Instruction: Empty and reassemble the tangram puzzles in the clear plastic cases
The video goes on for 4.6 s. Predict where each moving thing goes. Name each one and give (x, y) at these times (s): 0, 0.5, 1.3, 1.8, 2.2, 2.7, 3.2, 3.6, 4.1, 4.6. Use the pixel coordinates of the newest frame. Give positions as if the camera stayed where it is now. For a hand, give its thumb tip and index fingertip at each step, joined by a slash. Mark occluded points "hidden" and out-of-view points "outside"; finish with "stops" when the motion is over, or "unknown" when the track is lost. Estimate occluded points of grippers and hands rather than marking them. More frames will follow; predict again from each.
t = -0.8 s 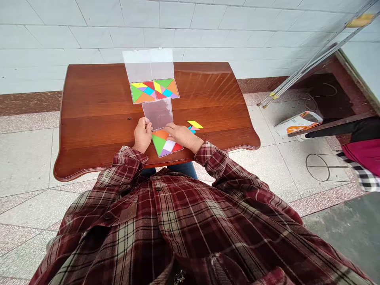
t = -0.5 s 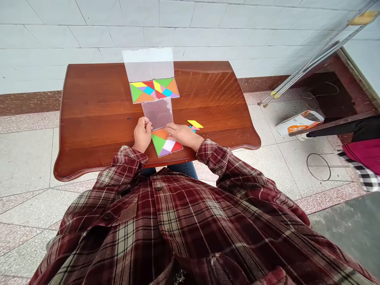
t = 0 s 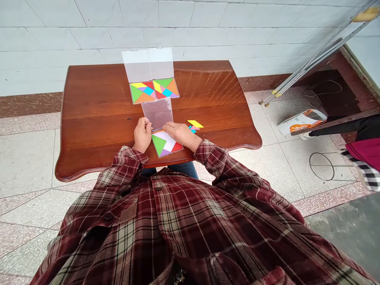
large orange tangram triangle: (181, 127) (203, 120) (199, 121) stops
large green tangram triangle: (159, 144) (159, 144) (157, 144) (186, 125) (194, 125) (206, 125) stops
small purple tangram triangle: (164, 153) (164, 153) (164, 153) (164, 153) (164, 153) (164, 153) (163, 153) (191, 128) (197, 133) (197, 133)
right hand: (165, 131)/(162, 131) (207, 118)/(207, 116) (159, 149)/(162, 138) (190, 124)/(192, 128) unknown

